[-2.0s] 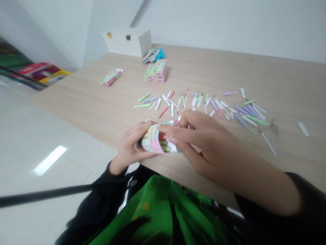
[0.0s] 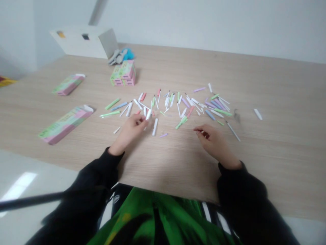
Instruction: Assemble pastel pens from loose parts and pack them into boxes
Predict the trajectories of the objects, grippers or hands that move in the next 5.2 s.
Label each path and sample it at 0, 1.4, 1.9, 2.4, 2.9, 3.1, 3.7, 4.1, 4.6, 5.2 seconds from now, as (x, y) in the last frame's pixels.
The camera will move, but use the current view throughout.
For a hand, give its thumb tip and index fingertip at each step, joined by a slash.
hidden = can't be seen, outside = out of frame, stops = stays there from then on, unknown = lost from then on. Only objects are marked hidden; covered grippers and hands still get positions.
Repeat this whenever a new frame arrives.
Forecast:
white pen upper barrel with clip: (148, 116) (113, 130) (122, 128) (144, 129) (146, 130) (146, 131) (146, 132) (150, 132) (154, 133) (160, 138)
small white plunger stick: (117, 130) hidden (139, 129) (161, 132) (163, 133) (162, 134) (163, 135) (164, 136) (163, 139) (169, 125)
left hand: (149, 122)/(146, 127) (119, 131)/(117, 129) (137, 131)/(133, 133) (160, 136)/(155, 137) (162, 138)/(156, 138) (162, 139)/(156, 138) (163, 139)/(156, 139) (166, 139)/(159, 139) (167, 137)/(163, 142) (165, 135)/(166, 150)
right hand: (197, 133)/(192, 132) (168, 129)/(165, 132) (170, 130)/(164, 128) (176, 126)/(171, 122) (172, 127)/(175, 128) (169, 129)/(172, 130) (168, 132)/(172, 131) (164, 137)/(166, 137) (162, 141)/(157, 138) (166, 125)/(167, 122)

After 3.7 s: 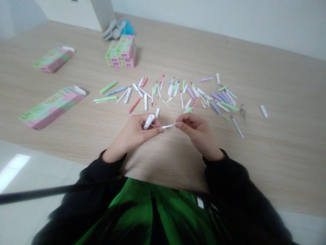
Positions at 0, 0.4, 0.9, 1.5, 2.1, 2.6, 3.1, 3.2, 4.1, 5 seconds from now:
white pen upper barrel with clip: (149, 122) (152, 122) (157, 124) (165, 130) (161, 131) (154, 121) (146, 120) (145, 120) (150, 125) (135, 114)
small white plunger stick: (167, 127) (168, 128) (167, 132) (175, 117) (186, 114) (193, 112) hidden hidden hidden hidden
white pen refill with dark tip: (182, 100) (182, 100) (182, 100) (182, 100) (182, 100) (182, 100) (182, 100) (182, 101) (154, 108) (133, 105)
left hand: (167, 131)/(159, 131) (170, 132)/(162, 130) (172, 130)/(166, 135) (171, 128)/(170, 144) (166, 123)/(167, 138) (156, 119)/(161, 129) (150, 120)/(155, 124) (150, 119)/(155, 124) (155, 125)/(158, 132) (138, 113)/(135, 127)
right hand: (174, 124)/(177, 124) (168, 130)/(171, 129) (166, 134)/(161, 130) (173, 117)/(173, 113) (171, 122)/(164, 118) (191, 114)/(187, 110) (186, 100)/(187, 103) (184, 100)/(185, 101) (149, 117)/(157, 121) (163, 96)/(158, 98)

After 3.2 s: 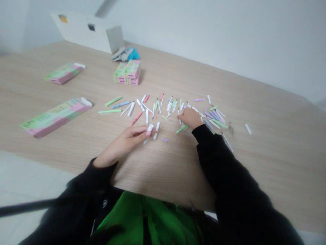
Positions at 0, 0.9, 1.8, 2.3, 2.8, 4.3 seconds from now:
white pen upper barrel with clip: (148, 133) (153, 137) (140, 127) stops
white pen refill with dark tip: (179, 117) (157, 127) (137, 119) stops
left hand: (153, 133)/(156, 137) (158, 138)/(160, 144) (143, 127)/(138, 139) (144, 127)/(140, 140) stops
right hand: (181, 115)/(181, 116) (154, 130)/(160, 135) (162, 111)/(158, 112) (161, 111)/(159, 114) unknown

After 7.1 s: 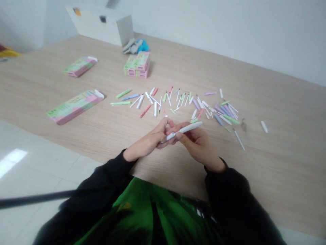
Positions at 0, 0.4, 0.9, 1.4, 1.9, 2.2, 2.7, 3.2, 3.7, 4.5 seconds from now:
open pink and green pen box: (76, 107) (76, 107) (98, 104) (125, 122) (132, 123) (134, 124) (133, 126) (133, 125) (138, 126) (142, 133)
pink pen: hidden hidden hidden (136, 117) (142, 118) (143, 119) (141, 122) (141, 121) hidden hidden
white pen upper barrel with clip: (170, 137) (174, 133) (141, 84) (122, 97) (129, 98) (127, 107) (126, 102) (122, 106) (131, 110) (141, 117)
white tapered pen lower barrel: (191, 127) (207, 124) (189, 46) (163, 57) (156, 87) (160, 84) (151, 74) (143, 84) (144, 86) (145, 96)
left hand: (165, 142)/(173, 129) (125, 108)/(121, 97) (103, 114)/(95, 99) (132, 135)/(123, 111) (141, 138)/(131, 111) (143, 140)/(130, 111) (141, 140)/(133, 115) (141, 140)/(132, 115) (146, 139)/(135, 116) (140, 122)/(148, 126)
right hand: (174, 136)/(171, 136) (186, 127)/(183, 130) (149, 65)/(151, 73) (118, 86)/(123, 98) (124, 98)/(120, 102) (124, 98)/(128, 107) (127, 94)/(132, 106) (114, 99)/(127, 108) (124, 93)/(136, 104) (125, 106)/(140, 111)

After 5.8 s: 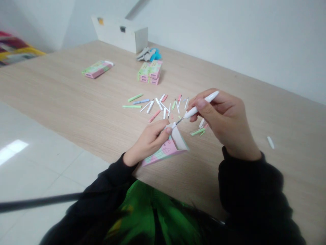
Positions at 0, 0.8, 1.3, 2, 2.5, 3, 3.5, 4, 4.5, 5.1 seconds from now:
open pink and green pen box: (164, 148) (166, 138) (167, 133) (167, 138) (138, 132) (122, 124) (132, 124) (145, 137) (157, 140) (163, 150)
pink pen: hidden hidden hidden (171, 137) (138, 133) (123, 123) (134, 123) (145, 130) (158, 138) (159, 148)
white tapered pen lower barrel: (203, 103) (188, 126) (189, 122) (183, 122) hidden hidden hidden hidden hidden hidden
left hand: (174, 127)/(166, 138) (160, 130)/(163, 131) (179, 151)/(169, 116) (177, 153)/(172, 125) (152, 145)/(140, 120) (133, 134)/(122, 112) (144, 137)/(135, 112) (160, 149)/(152, 123) (168, 155)/(161, 127) (171, 168)/(162, 132)
right hand: (192, 98)/(190, 108) (170, 136)/(165, 118) (180, 123)/(171, 120) (171, 121)/(170, 130) (168, 106)/(162, 107) (166, 112)/(163, 113) (163, 107)/(162, 111) (154, 127)/(153, 137) (177, 144)/(166, 141) (189, 155)/(169, 156)

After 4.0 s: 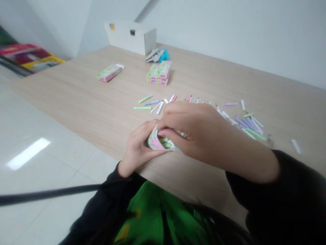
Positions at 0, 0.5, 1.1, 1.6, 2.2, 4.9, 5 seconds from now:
open pink and green pen box: (158, 140) (179, 148) (189, 161) (187, 162) (186, 160) (113, 109) (117, 110)
pink pen: (158, 132) (171, 141) (174, 151) (175, 151) (180, 151) hidden hidden
left hand: (173, 152)/(165, 125) (182, 158)/(174, 129) (186, 173)/(176, 135) (187, 166)/(179, 138) (186, 164)/(181, 140) (136, 104)/(133, 99) (143, 103)/(140, 99)
right hand: (168, 130)/(167, 140) (195, 149)/(183, 146) (207, 161)/(186, 161) (199, 163)/(182, 156) (199, 161)/(183, 153) unknown

